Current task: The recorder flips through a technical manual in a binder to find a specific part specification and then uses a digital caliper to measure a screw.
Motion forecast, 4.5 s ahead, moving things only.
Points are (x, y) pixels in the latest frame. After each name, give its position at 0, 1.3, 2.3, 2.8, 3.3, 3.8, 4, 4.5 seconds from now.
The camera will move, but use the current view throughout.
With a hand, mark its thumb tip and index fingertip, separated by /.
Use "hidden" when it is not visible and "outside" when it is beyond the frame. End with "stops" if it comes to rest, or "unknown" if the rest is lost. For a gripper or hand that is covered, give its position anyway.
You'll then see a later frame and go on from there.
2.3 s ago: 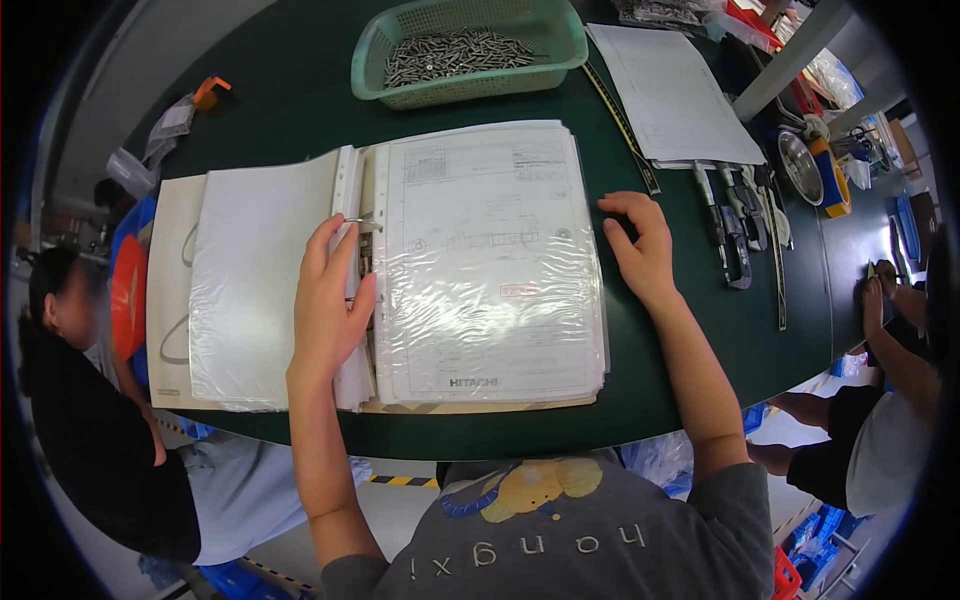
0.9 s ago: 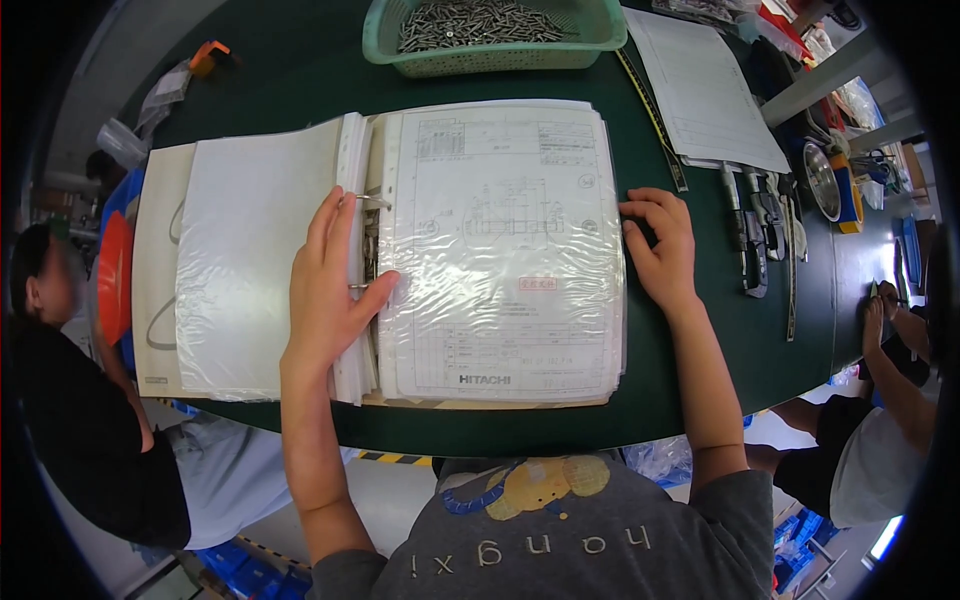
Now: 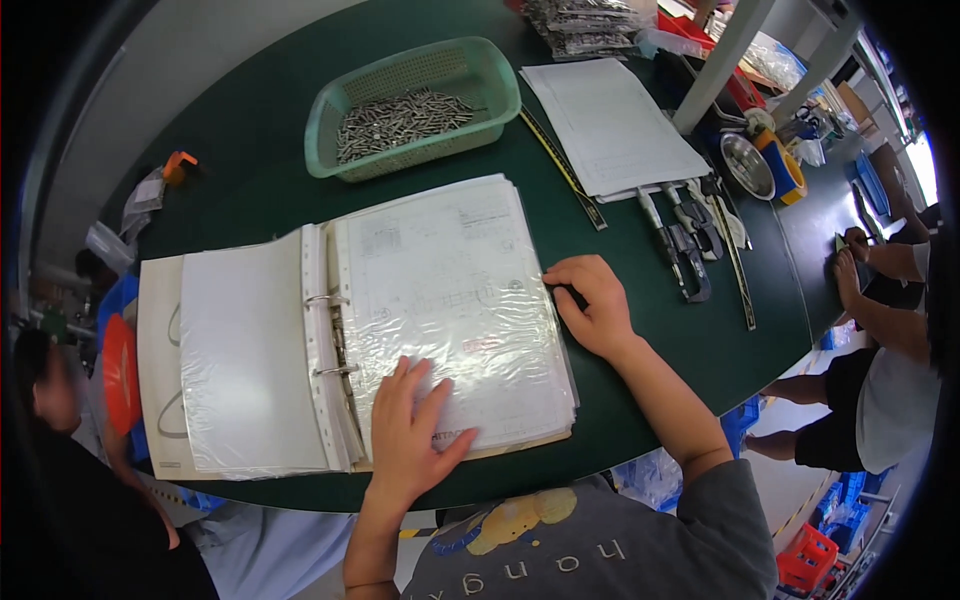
ring binder with sleeved technical drawings: (336, 339) (336, 339) (336, 339) (338, 328) (346, 325) (364, 300) (368, 297) (372, 292)
left hand: (471, 433)/(446, 387) (491, 439)/(459, 384) (498, 414)/(461, 363) (268, 434)/(239, 459) (265, 421)/(243, 439) (273, 408)/(255, 425) (276, 408)/(257, 423) (281, 404)/(259, 421)
right hand: (562, 289)/(555, 280) (571, 285)/(563, 276) (578, 249)/(574, 238) (580, 242)/(575, 233) (569, 240)/(563, 222) (576, 237)/(577, 212) stops

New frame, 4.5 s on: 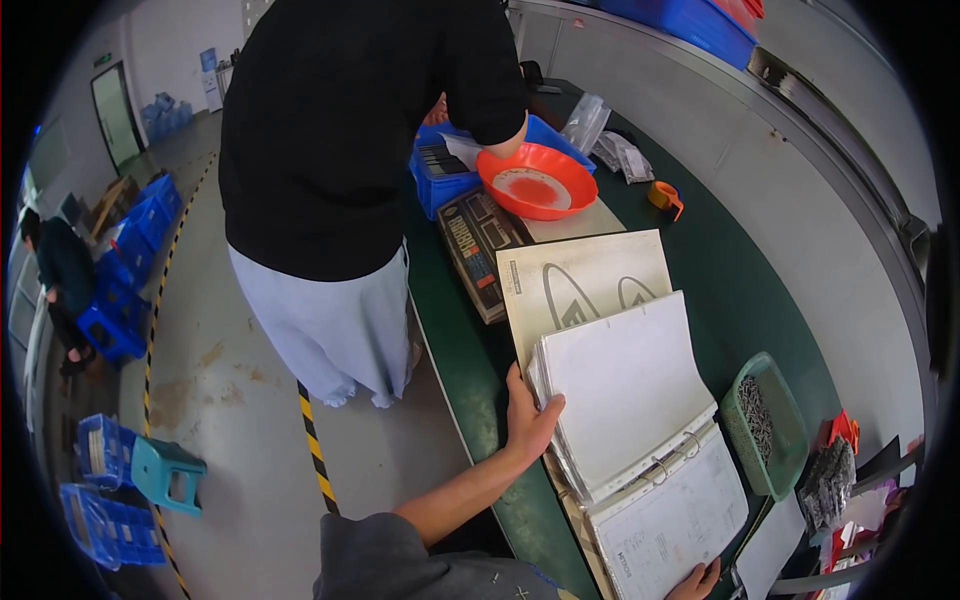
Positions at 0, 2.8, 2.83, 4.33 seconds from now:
left hand: (557, 395)/(518, 361) (679, 456)/(678, 441) (681, 457)/(678, 442) (684, 454)/(677, 451)

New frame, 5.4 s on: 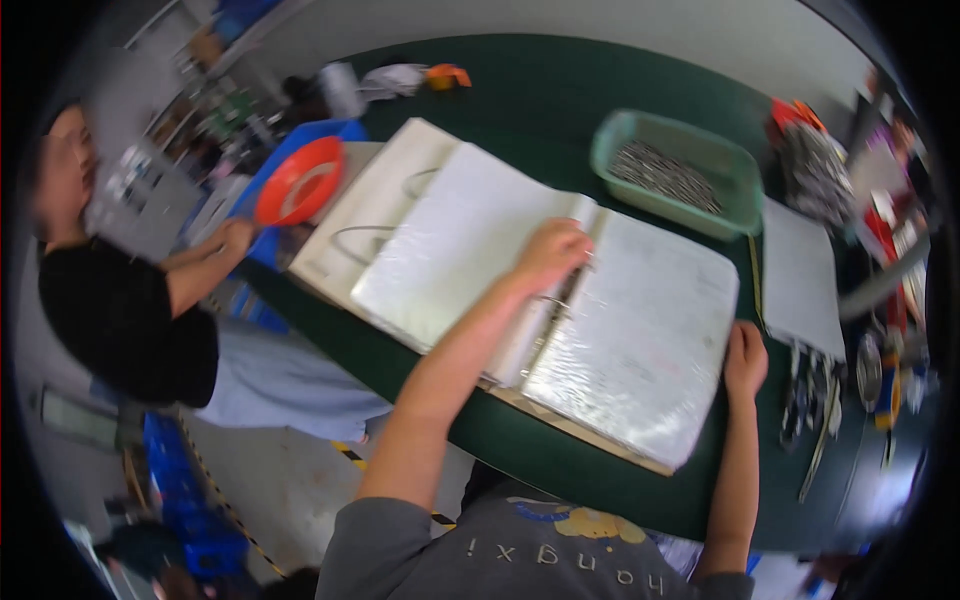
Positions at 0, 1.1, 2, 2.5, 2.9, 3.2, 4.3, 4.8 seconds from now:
ring binder with sleeved technical drawings: (567, 289) (567, 289) (567, 289) (567, 289) (567, 289) (567, 289) (580, 306) (578, 313)
left hand: (587, 251)/(585, 251) (611, 253)/(601, 255) (586, 262)/(596, 245) (578, 345)/(580, 312) (586, 374)/(583, 338) (623, 453)/(631, 407) (523, 351)/(466, 308) (543, 381)/(523, 335)
right hand: (737, 328)/(735, 325) (749, 327)/(749, 326) (741, 328)/(738, 326) (731, 336)/(730, 337) (730, 340)/(729, 349) (733, 336)/(730, 347) (663, 469)/(687, 392) (665, 469)/(688, 388)

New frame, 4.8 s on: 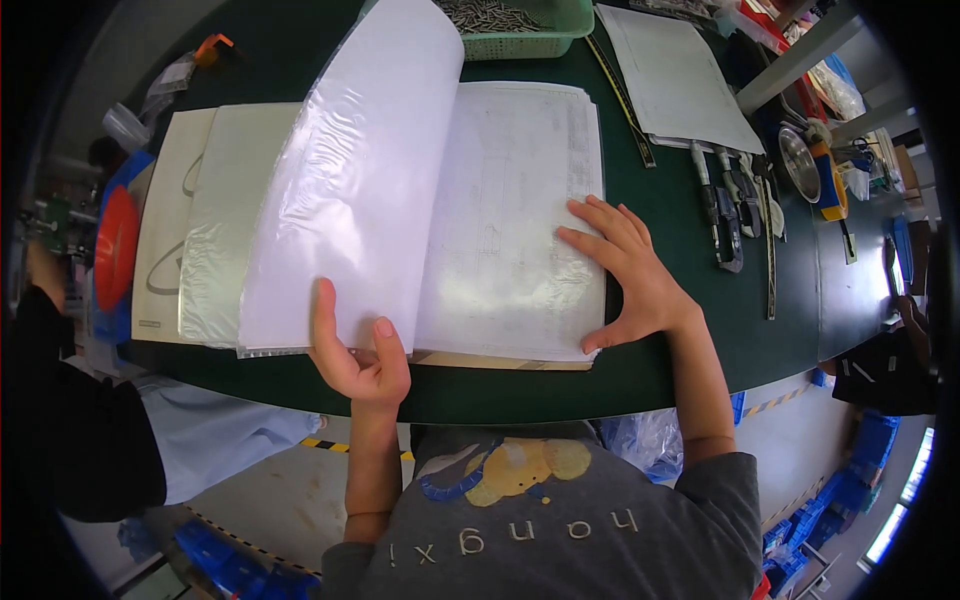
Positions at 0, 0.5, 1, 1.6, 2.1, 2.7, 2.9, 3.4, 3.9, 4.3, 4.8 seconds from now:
left hand: (374, 318)/(321, 284) (378, 323)/(316, 297) (378, 322)/(337, 294) (363, 317)/(277, 298) (381, 324)/(325, 283) (384, 324)/(321, 288) (364, 331)/(272, 342) (405, 329)/(343, 289) (378, 333)/(307, 309) (383, 331)/(312, 304) (380, 338)/(305, 306)
right hand: (586, 341)/(566, 240) (585, 318)/(587, 219) (578, 335)/(569, 237) (579, 335)/(579, 224) (579, 324)/(579, 226) (586, 326)/(604, 199) (584, 333)/(584, 219) stops

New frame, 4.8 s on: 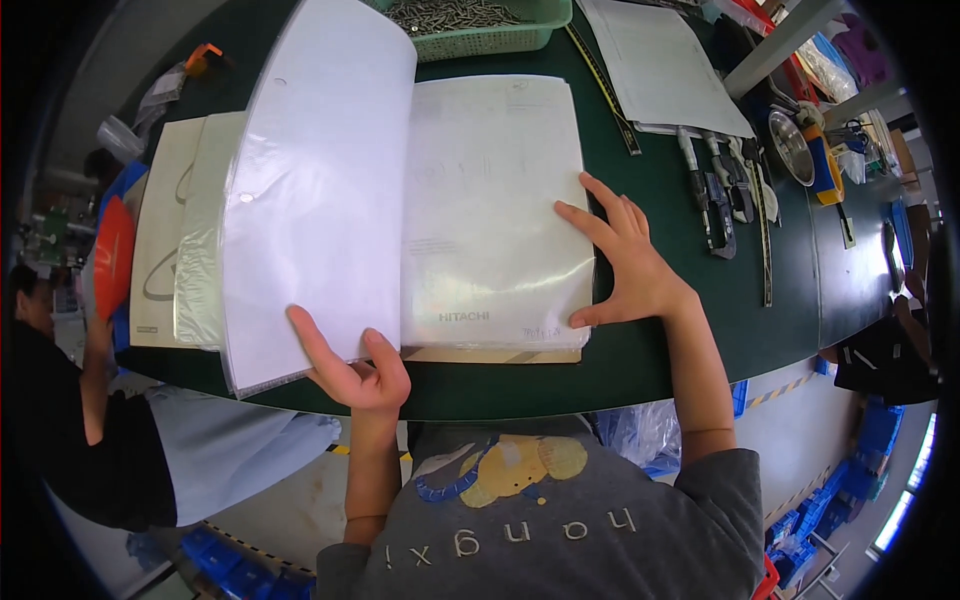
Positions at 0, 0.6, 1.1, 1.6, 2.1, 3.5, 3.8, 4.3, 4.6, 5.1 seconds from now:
left hand: (365, 336)/(291, 306) (366, 337)/(290, 304) (437, 316)/(384, 265) (359, 321)/(338, 279) (236, 341)/(184, 321) (402, 292)/(396, 256) (311, 284)/(326, 266) (328, 313)/(290, 280) (336, 312)/(279, 285) unknown

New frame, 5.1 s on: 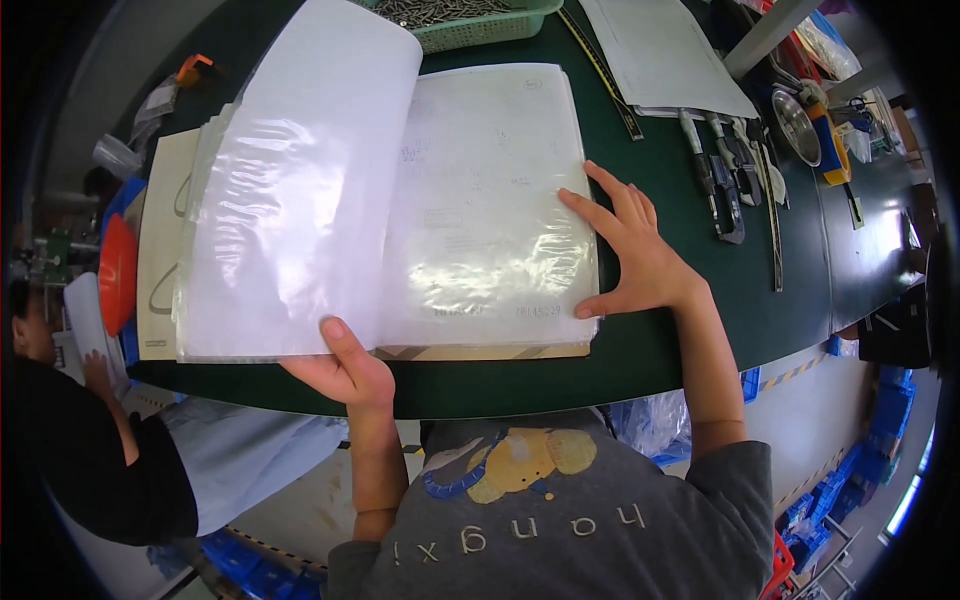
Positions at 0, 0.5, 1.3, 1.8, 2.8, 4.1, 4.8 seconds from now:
ring binder with sleeved technical drawings: (354, 201) (367, 201) (362, 201) (362, 201) (362, 201) (392, 187) (393, 161)
right hand: (584, 310)/(570, 196) (583, 310)/(570, 197) (598, 254)/(607, 169) (599, 225)/(597, 182) (594, 219)/(602, 173) (545, 77)/(545, 57) (527, 51)/(528, 33)

